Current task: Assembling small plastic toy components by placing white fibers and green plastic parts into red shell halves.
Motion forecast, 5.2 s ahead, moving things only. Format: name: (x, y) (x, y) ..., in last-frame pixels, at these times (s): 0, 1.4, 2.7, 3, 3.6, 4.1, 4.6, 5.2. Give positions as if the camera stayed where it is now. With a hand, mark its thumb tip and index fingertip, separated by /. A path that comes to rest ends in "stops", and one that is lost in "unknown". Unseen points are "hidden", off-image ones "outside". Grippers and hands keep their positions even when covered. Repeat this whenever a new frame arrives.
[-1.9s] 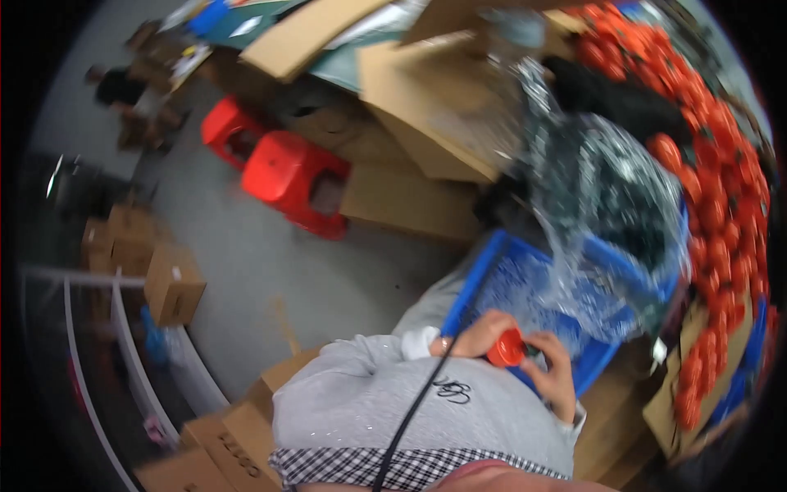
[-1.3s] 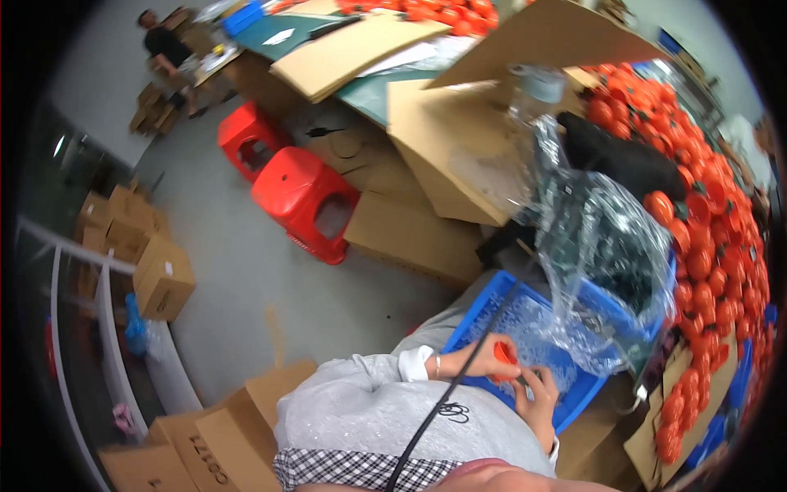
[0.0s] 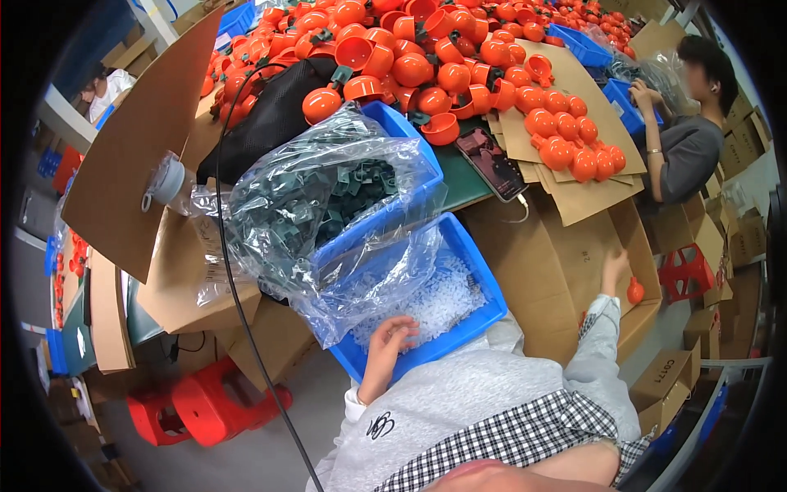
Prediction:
red plastic shell half: hidden (557, 246) (409, 342) (414, 339) (413, 339) (411, 341) (408, 343) (405, 342)
left hand: (406, 328)/(411, 320) (407, 330)/(409, 318) (389, 326)/(399, 318) (398, 322)/(406, 313) (396, 321)/(404, 308) (406, 323)/(409, 313) (411, 323)/(411, 317) (405, 323)/(406, 315)
right hand: (612, 247)/(619, 248) (565, 237)/(568, 227) (429, 312)/(424, 304) (426, 312)/(426, 305) (419, 321)/(416, 310) (327, 224)/(322, 208) (478, 268)/(469, 269) (467, 294)/(466, 292)

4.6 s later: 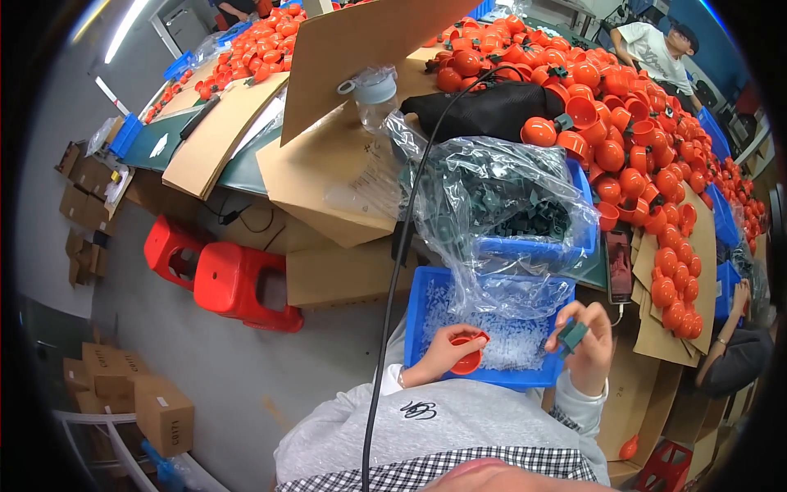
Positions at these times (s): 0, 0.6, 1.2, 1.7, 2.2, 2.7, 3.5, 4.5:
red plastic shell half: (466, 355) (466, 352) (469, 356) (472, 357) (473, 360) (474, 370) (468, 363) (465, 363)
dark green plastic clip: (572, 335) hidden hidden hidden hidden (513, 346) (507, 339) (506, 337)
left hand: (483, 341)/(483, 337) (479, 338)/(481, 333) (484, 343)/(486, 337) (489, 348)/(489, 340) (491, 352)/(492, 346) (488, 348)/(492, 350) (480, 333)/(480, 343) (479, 337)/(477, 345)
right hand: (586, 329)/(576, 327) (534, 351)/(535, 349) (528, 364)/(526, 366) (530, 364)/(529, 366) (522, 370)/(521, 365) (498, 347)/(495, 340) (489, 337)/(490, 335) (487, 334)/(486, 337)

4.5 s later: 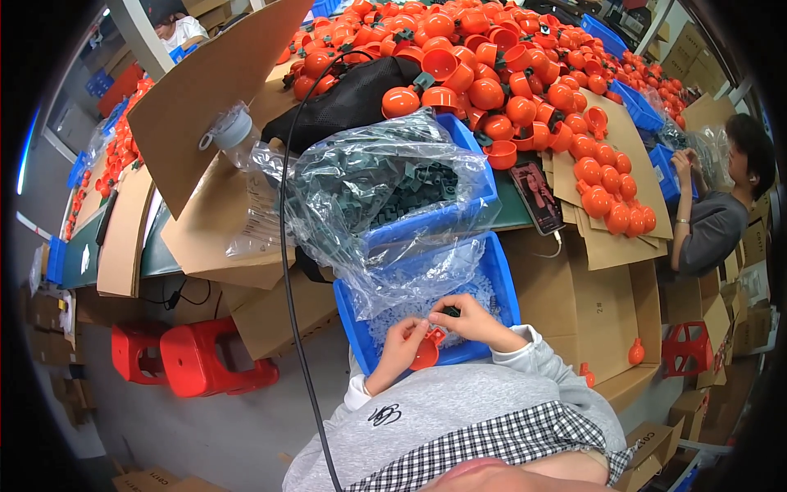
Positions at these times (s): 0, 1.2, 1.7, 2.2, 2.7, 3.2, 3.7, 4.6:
left hand: (426, 323)/(428, 331) (426, 323)/(428, 333) (425, 323)/(426, 329) (410, 316)/(414, 319) (411, 318)/(419, 311) (411, 320)/(424, 307) (405, 315)/(430, 322) (402, 322)/(426, 322)
right hand: (431, 318)/(432, 320) (434, 319)/(434, 315) (432, 319)/(434, 319) (439, 313)/(439, 305) (433, 321)/(433, 314) (456, 312)/(446, 295) (450, 324)/(439, 300) (445, 333)/(433, 314)

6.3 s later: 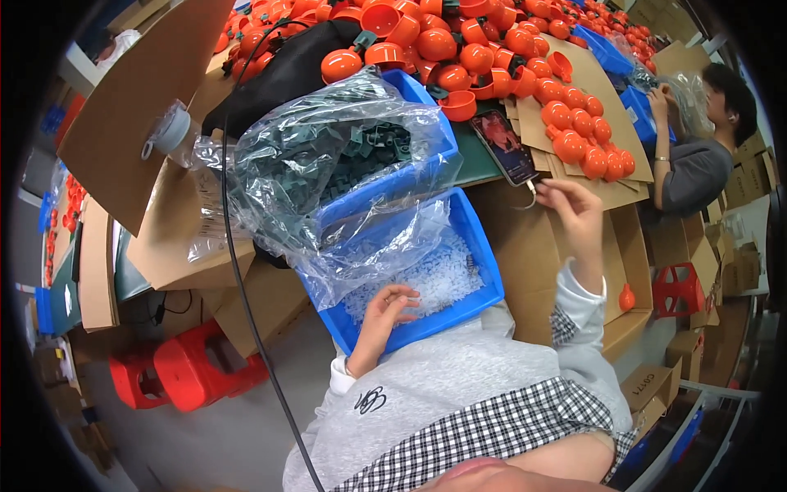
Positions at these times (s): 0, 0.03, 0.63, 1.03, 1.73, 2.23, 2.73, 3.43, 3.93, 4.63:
left hand: (406, 296)/(412, 290) (405, 297)/(411, 291) (402, 296)/(409, 293) (403, 297)/(410, 292) (375, 288)/(401, 282) (385, 289)/(396, 282) (396, 292)/(401, 284) (400, 293)/(399, 283) stops
right hand: (556, 196)/(552, 177) (564, 199)/(559, 191) (572, 316)/(575, 319) (569, 316)/(572, 314) (418, 284)/(405, 257) (431, 277)/(426, 270) (426, 266)/(422, 276) (416, 290)/(417, 290) (417, 288)/(413, 284) (414, 291)/(410, 285)

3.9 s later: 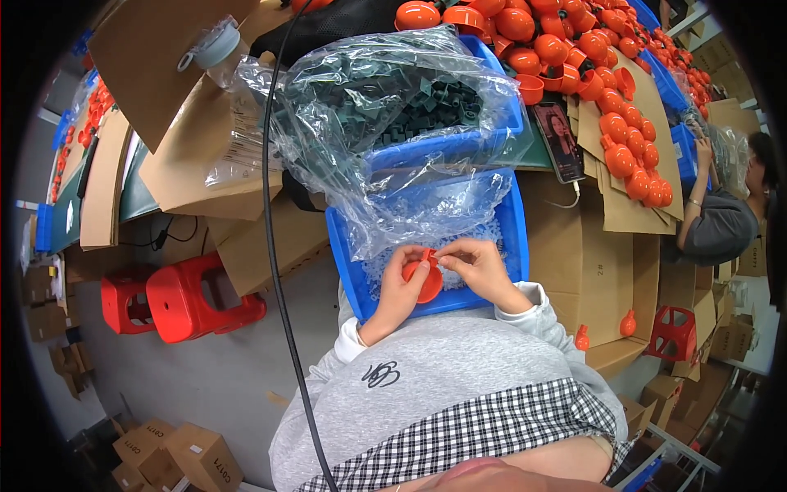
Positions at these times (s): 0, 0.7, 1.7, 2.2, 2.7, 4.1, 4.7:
red plastic shell half: (427, 282) (426, 282) (393, 282) (402, 285) (410, 285) (432, 262) (432, 256)
left hand: (426, 263)/(424, 250) (427, 264)/(425, 251) (390, 253)/(393, 252) (407, 258)/(406, 254) (415, 256)/(416, 253) (167, 369)/(164, 370) (173, 380)/(175, 374)
right hand: (442, 260)/(438, 255) (438, 262)/(435, 255) (434, 254)/(429, 239) (436, 263)/(427, 254) (444, 267)/(438, 259) (443, 245)/(437, 233) (444, 242)/(438, 232)

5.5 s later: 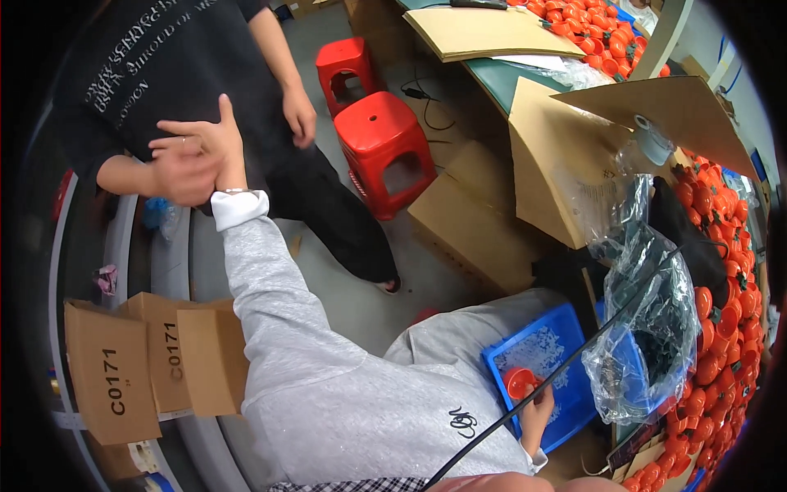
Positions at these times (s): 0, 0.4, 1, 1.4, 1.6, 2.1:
red plastic shell half: (521, 384) (521, 382) (516, 380) (531, 373) stops
left hand: (227, 98)/(171, 113) (191, 198)/(166, 185) (189, 249)/(208, 253) (214, 258)/(234, 258) (216, 281)/(232, 265) (78, 329)/(118, 340)
right hand: (529, 386)/(534, 378) (529, 386)/(535, 379) (526, 385)/(534, 375) (541, 387)/(556, 382) (542, 396)/(555, 392) (575, 475)/(597, 464)

